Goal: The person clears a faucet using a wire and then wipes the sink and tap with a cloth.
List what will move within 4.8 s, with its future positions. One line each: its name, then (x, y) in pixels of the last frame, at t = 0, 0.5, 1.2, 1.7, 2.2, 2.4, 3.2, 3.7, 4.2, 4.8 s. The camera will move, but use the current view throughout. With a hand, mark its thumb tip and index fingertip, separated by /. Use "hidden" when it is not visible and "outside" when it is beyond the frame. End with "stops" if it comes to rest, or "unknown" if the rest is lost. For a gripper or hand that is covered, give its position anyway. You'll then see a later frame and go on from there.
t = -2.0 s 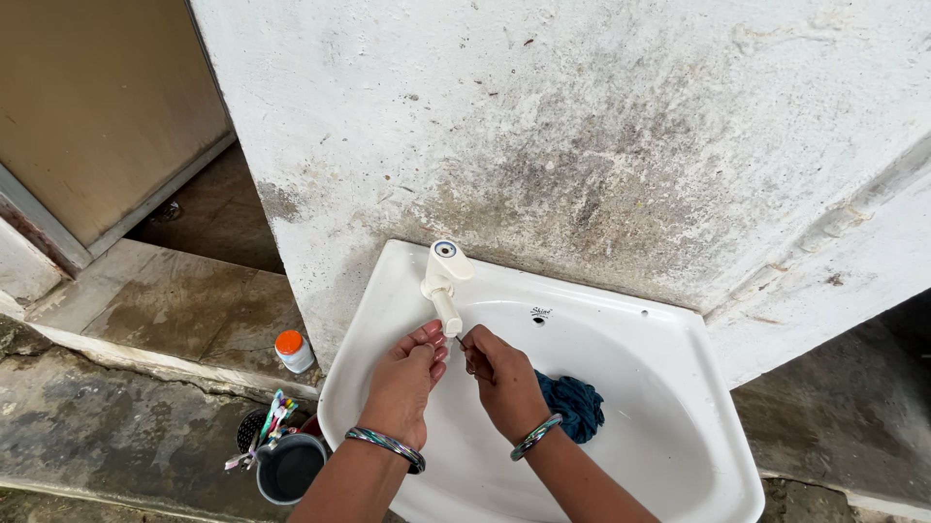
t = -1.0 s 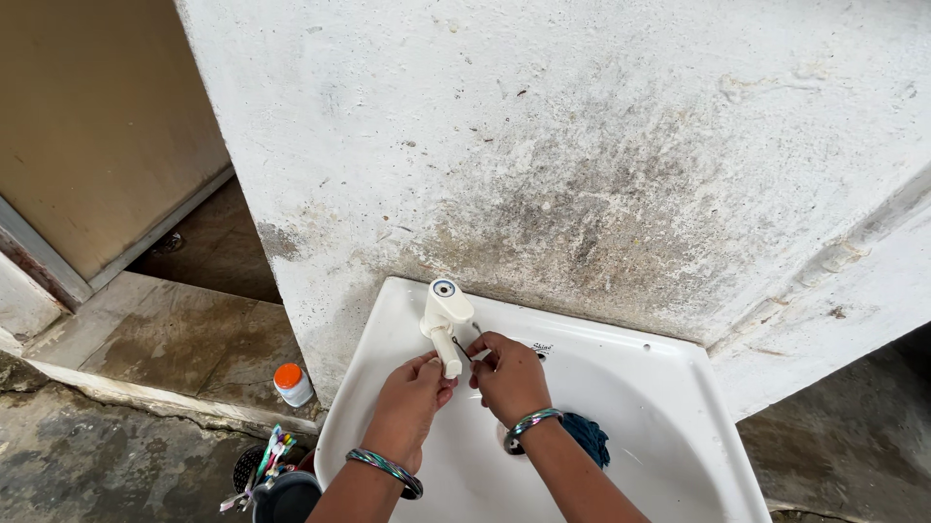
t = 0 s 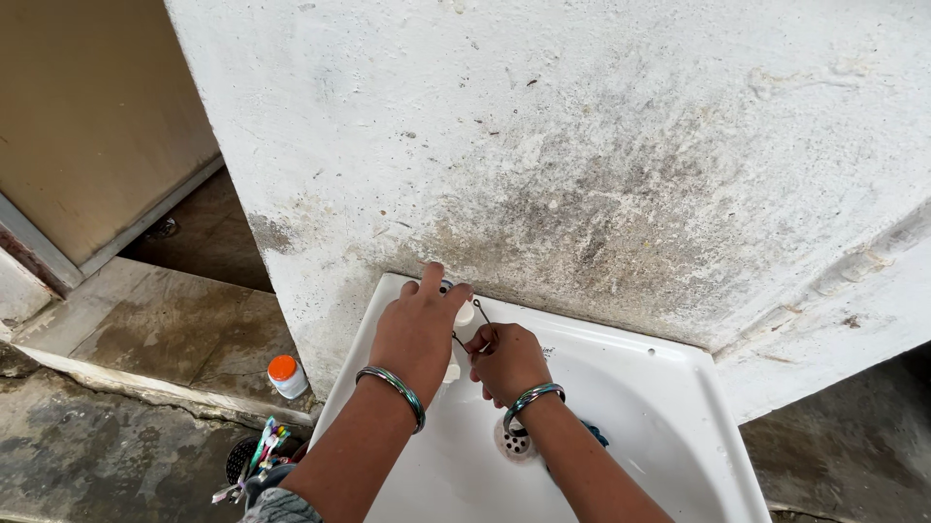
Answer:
U-shaped metal wire: (479, 343) (476, 347) (478, 367) (475, 367) (468, 353) (468, 336) (467, 356) (466, 359) (468, 351) (471, 332)
left hand: (432, 321)/(463, 289) (412, 352)/(431, 306) (417, 371)/(420, 355) (402, 374)/(415, 348) (396, 379)/(409, 359) (407, 374)/(416, 355) (416, 370)/(417, 353) (415, 372)/(416, 348) (412, 372)/(415, 341) (406, 374)/(413, 344)
right hand: (474, 355)/(468, 357) (468, 353)/(466, 355) (460, 358)/(455, 361) (457, 349)/(449, 350) (460, 351)/(454, 352) (459, 345)/(453, 346) (459, 356)/(452, 361) (458, 354)/(453, 357) (464, 347)/(458, 351) (468, 341)/(464, 342)

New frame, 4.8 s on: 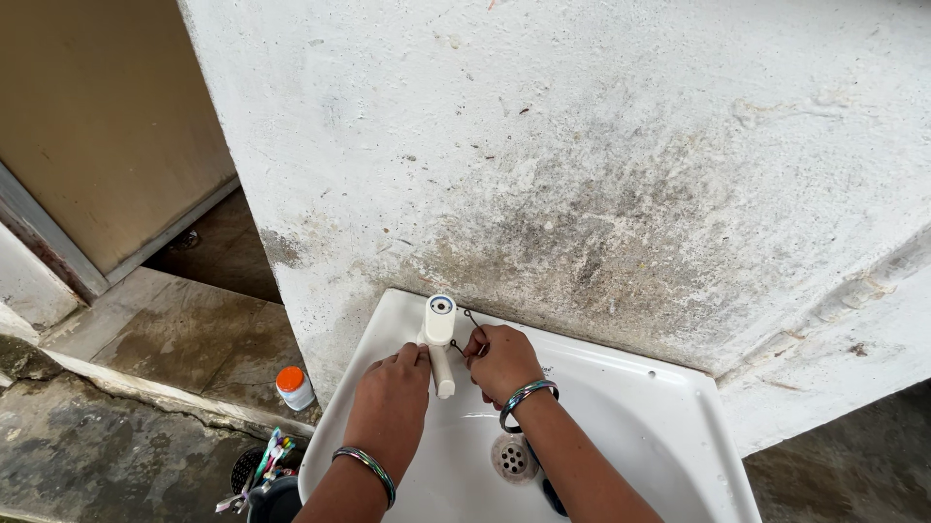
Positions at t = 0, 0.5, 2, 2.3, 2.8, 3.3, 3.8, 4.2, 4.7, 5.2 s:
U-shaped metal wire: (476, 349) (474, 344) (481, 335) (483, 339) (495, 441) (476, 446) (467, 426) (461, 429) (453, 440) (451, 457)
left hand: (411, 389)/(418, 359) (410, 387)/(420, 355) (429, 382)/(426, 340) (426, 382)/(423, 338) (424, 416)/(437, 387) (423, 403)/(437, 398) (436, 386)/(457, 365) (426, 383)/(456, 367) (430, 387)/(453, 368) (422, 384)/(444, 357)
right hand: (472, 358)/(469, 358) (470, 357)/(466, 359) (475, 349)/(470, 349) (476, 358)/(473, 361) (472, 419)/(470, 419) (455, 407)/(457, 405) (453, 397)/(461, 400) (446, 401)/(454, 405) (442, 400)/(450, 405) (444, 408)/(449, 415)

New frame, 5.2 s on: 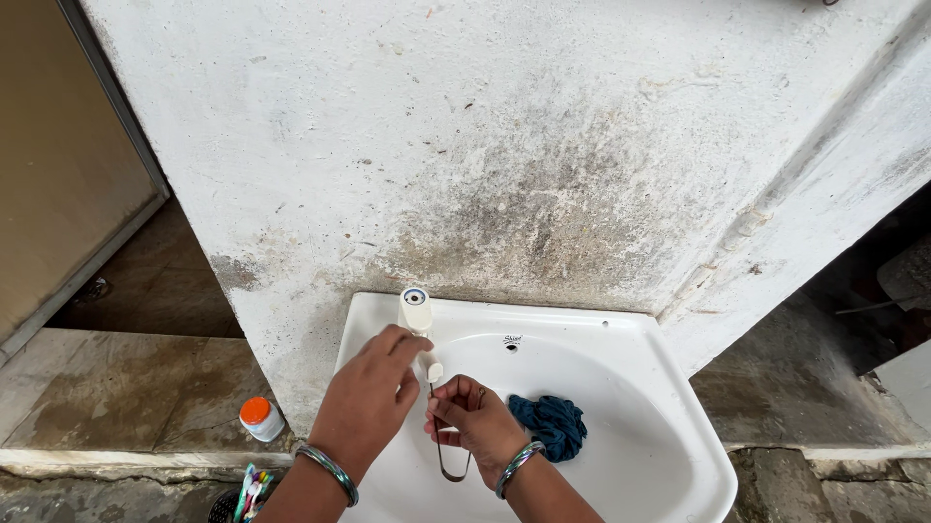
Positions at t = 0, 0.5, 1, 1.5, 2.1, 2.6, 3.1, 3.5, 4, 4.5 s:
U-shaped metal wire: (447, 437) (455, 436) (435, 421) (447, 428) (451, 419) (455, 420) (446, 430) (454, 430) (431, 428) (446, 431)
left hand: (409, 376)/(425, 346) (418, 337)/(441, 296) (444, 331)/(433, 286) (409, 375)/(415, 367) (414, 385)/(422, 384) (411, 387)/(419, 383) (414, 388)/(422, 376) (414, 396)/(420, 387) (411, 385)/(420, 376) (414, 388)/(423, 383)

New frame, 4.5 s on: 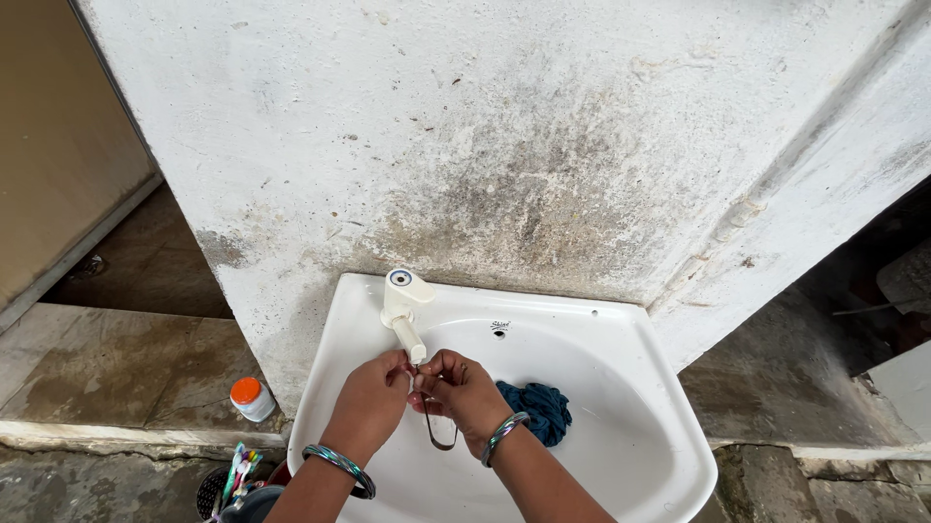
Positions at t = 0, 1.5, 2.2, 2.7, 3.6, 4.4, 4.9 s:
U-shaped metal wire: (433, 415) (448, 425) (450, 423) (464, 425) (462, 421) (414, 417) (426, 416)
right hand: (419, 376)/(424, 378) (422, 386)/(430, 395) (428, 392)/(430, 397) (440, 396)/(439, 399) (437, 388)/(436, 393) (411, 373)/(416, 377) (417, 372)/(421, 376)

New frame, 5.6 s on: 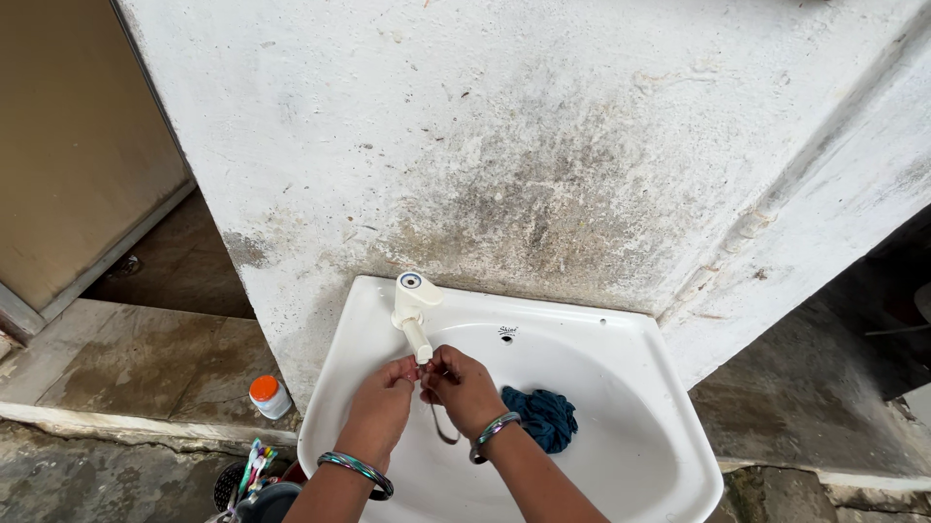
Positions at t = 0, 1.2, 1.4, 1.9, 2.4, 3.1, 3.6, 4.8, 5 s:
U-shaped metal wire: (436, 410) (439, 418) (435, 417) (446, 410) (458, 419) (420, 379) (433, 382) (178, 456) (206, 474)
left hand: (405, 381)/(416, 365) (408, 380)/(414, 359) (407, 382)/(414, 357) (408, 383)/(417, 360) (417, 400)/(423, 382) (419, 398)/(419, 385) (392, 356)/(402, 365) (149, 464)/(167, 447) (179, 489)/(193, 469)
right hand: (425, 380)/(424, 379) (430, 381)/(424, 383) (424, 380)/(422, 380) (428, 378)/(425, 377) (440, 391)/(434, 386) (414, 389)/(418, 390) (441, 410)/(430, 388) (180, 463)/(196, 459) (216, 471)/(219, 466)

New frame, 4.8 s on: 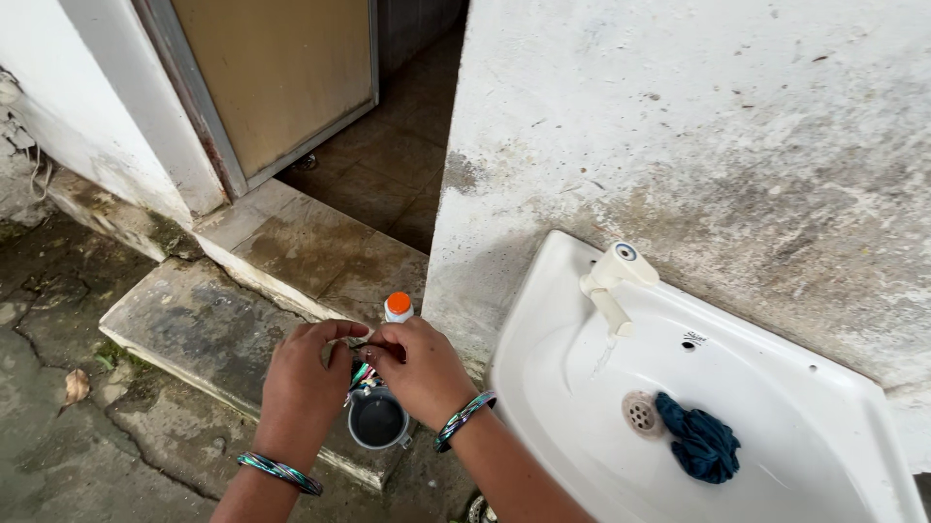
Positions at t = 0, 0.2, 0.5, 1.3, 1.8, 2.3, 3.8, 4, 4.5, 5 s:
U-shaped metal wire: (364, 346) (362, 368) (375, 391) (378, 423) hidden hidden hidden hidden hidden hidden
dark teal cloth: (701, 440) (701, 440) (701, 440) (701, 440) (701, 440) (701, 440) (581, 366) (570, 402) (711, 410) (651, 302)
left hand: (341, 343)/(355, 334) (341, 372)/(351, 359) (347, 400)/(357, 392) (341, 431)/(351, 427) (353, 418)/(359, 412) (411, 316)/(428, 313) (555, 345)/(571, 336) (562, 365)/(573, 348) (559, 416)/(560, 378) (576, 376)/(580, 326)
right hand: (368, 354)/(377, 355) (372, 370)/(373, 366) (387, 401)/(393, 400) (391, 417)/(390, 413) (385, 411)/(376, 413) (432, 332)/(422, 315) (566, 369)/(584, 351) (552, 418)/(538, 379) (708, 425)/(687, 406) (654, 331)/(644, 289)

